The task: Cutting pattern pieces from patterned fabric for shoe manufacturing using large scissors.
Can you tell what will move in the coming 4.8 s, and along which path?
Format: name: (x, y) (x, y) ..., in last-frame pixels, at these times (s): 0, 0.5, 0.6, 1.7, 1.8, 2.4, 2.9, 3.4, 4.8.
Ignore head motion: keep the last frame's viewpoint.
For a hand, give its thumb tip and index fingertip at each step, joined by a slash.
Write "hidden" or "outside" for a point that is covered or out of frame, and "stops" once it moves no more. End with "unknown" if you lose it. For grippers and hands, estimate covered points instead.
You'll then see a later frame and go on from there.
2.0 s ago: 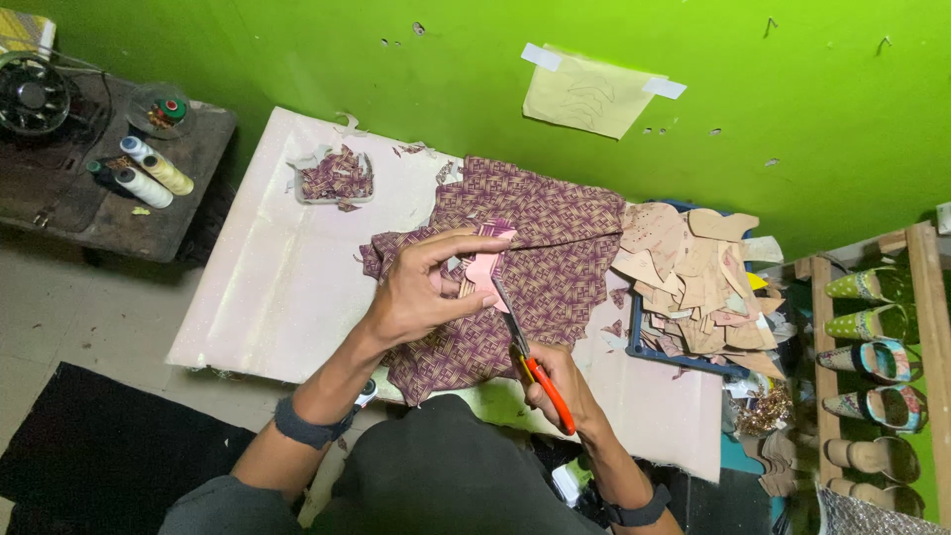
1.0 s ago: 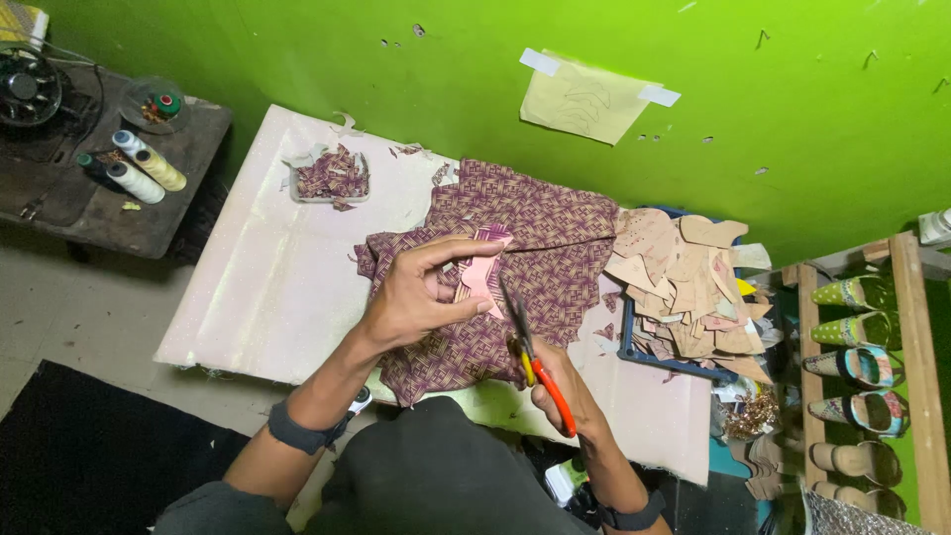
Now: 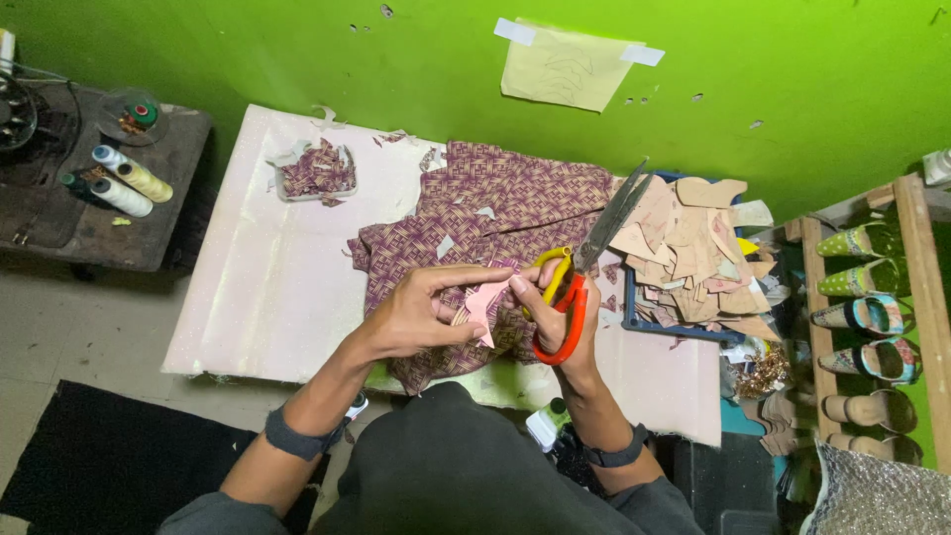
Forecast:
large scissors with orange and yellow handles: (581, 266) (585, 268) (583, 268) (583, 279) (577, 298) (545, 385) stops
pink pattern template with patterned fabric piece: (483, 306) (488, 303) (488, 305) (477, 307) (463, 306) (437, 323) (449, 337) stops
left hand: (480, 331)/(509, 269) (483, 329)/(506, 281) (483, 330)/(508, 280) (468, 333)/(504, 286) (454, 331)/(493, 284) (406, 348)/(468, 322) (419, 360)/(484, 344) (413, 363)/(482, 341) (423, 367)/(492, 347)
right hand: (520, 283)/(538, 285) (523, 282)/(545, 282) (525, 283)/(544, 283) (534, 294)/(555, 293) (546, 317)/(562, 319) (567, 418)/(548, 398) (571, 416)/(542, 393) (566, 419)/(531, 385) (581, 419)/(566, 395)

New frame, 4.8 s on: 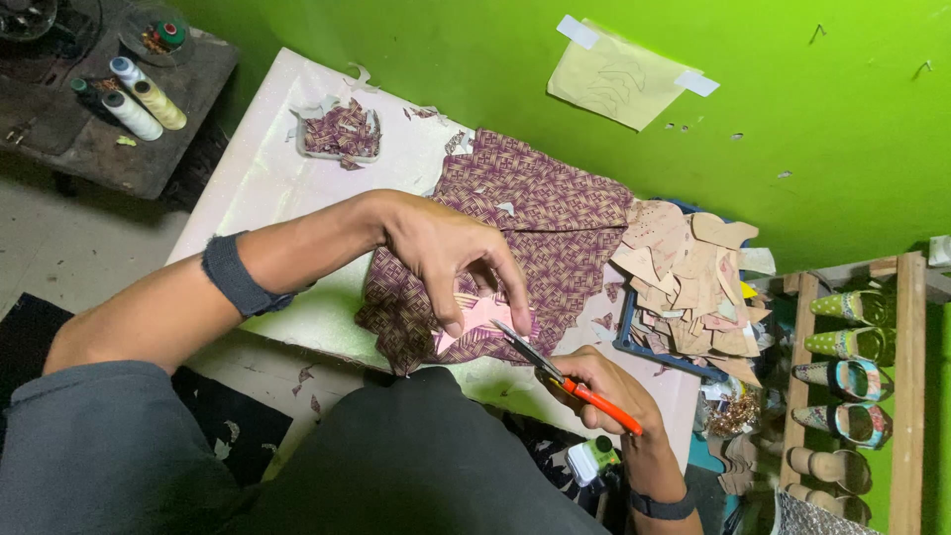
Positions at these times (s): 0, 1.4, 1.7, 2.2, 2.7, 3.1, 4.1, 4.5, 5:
large scissors with orange and yellow handles: (560, 379) (553, 377) (550, 374) (546, 372) (545, 369) (562, 357) (557, 341) (553, 338) (547, 336)
pink pattern template with patterned fabric piece: (480, 318) (495, 329) (494, 330) (495, 330) (499, 327) (499, 249) (503, 215) (502, 224) (502, 225)
left hand: (453, 337)/(523, 331) (458, 344)/(533, 345) (460, 342)/(531, 346) (459, 347)/(529, 345) (462, 351)/(535, 345) (483, 298)/(542, 247) (508, 255)/(524, 183) (503, 267)/(524, 196) (503, 269)/(523, 196)
right hand: (597, 419)/(572, 396) (603, 421)/(572, 403) (606, 418)/(571, 396) (600, 416)/(567, 395) (593, 419)/(560, 391) (595, 418)/(547, 379) (578, 395)/(558, 370) (576, 387)/(555, 368) (566, 384)/(548, 364)

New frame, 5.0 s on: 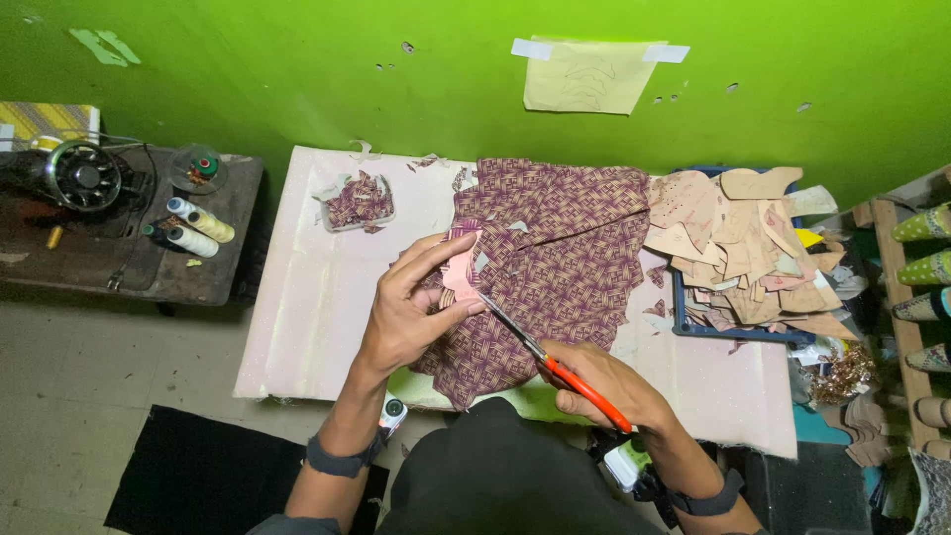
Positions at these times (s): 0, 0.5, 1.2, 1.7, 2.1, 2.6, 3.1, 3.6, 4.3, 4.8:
large scissors with orange and yellow handles: (544, 357) (526, 340) (524, 333) (522, 334) (561, 299) (557, 290) (558, 297) (592, 290) (570, 300) (577, 299)
pink pattern template with patterned fabric piece: (461, 269) (466, 271) (471, 276) (470, 276) (460, 274) (470, 296) (475, 313) (489, 320) (508, 362) (510, 355)
left hand: (476, 308)/(471, 238) (489, 312)/(476, 239) (474, 303)/(476, 242) (481, 305)/(474, 241) (469, 298)/(441, 233) (471, 314)/(410, 238) (461, 307)/(433, 254) (471, 321)/(453, 279) (491, 375)/(515, 341) (493, 369)/(516, 335)
right hand: (562, 406)/(559, 380) (533, 397)/(534, 354) (524, 390)/(533, 344) (531, 386)/(537, 356) (525, 334)/(535, 321) (507, 315)/(530, 306) (502, 328)/(531, 309) (525, 313)/(550, 304) (521, 331)/(548, 315) (524, 327)/(551, 315)

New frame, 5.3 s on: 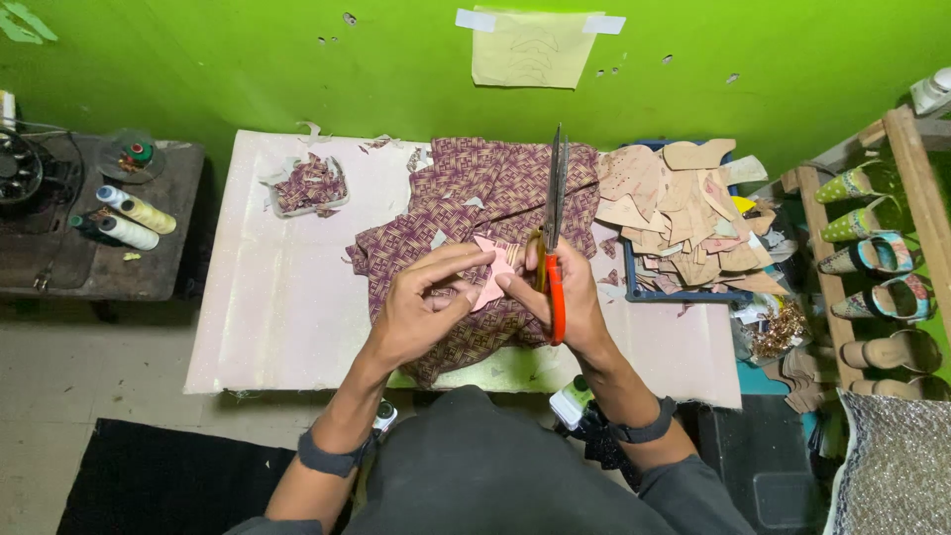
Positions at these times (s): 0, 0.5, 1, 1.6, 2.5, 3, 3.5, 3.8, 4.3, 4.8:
large scissors with orange and yellow handles: (551, 248) (553, 246) (563, 262) (546, 268) (551, 247) (543, 237) (548, 233) (546, 236) (547, 236) (532, 243)
pink pattern template with patterned fabric piece: (496, 269) (503, 264) (500, 271) (491, 278) (480, 255) (486, 256) (491, 254) (490, 259) (486, 254) (479, 266)
left hand: (471, 295)/(489, 255) (471, 300)/(495, 247) (476, 272)/(460, 231) (482, 272)/(480, 256) (461, 258)/(466, 233) (479, 281)/(487, 271) (487, 291)/(478, 253) (492, 295)/(491, 246) (479, 278)/(398, 206) (471, 256)/(470, 243)
right hand: (501, 280)/(529, 269) (505, 278)/(533, 263) (512, 282)/(543, 273) (499, 288)/(517, 273) (498, 270)/(528, 260) (499, 264)/(515, 250) (502, 263)/(528, 254) (500, 265)/(526, 253) (502, 266)/(528, 258) (492, 274)/(512, 263)

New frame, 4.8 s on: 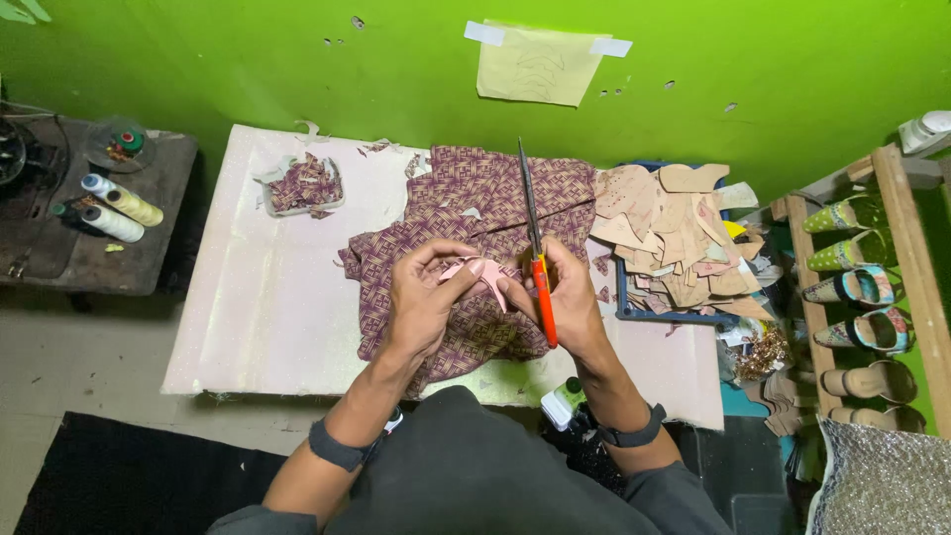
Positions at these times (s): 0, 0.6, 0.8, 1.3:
pink pattern template with patterned fabric piece: (484, 275) (477, 271) (473, 272) (465, 265)

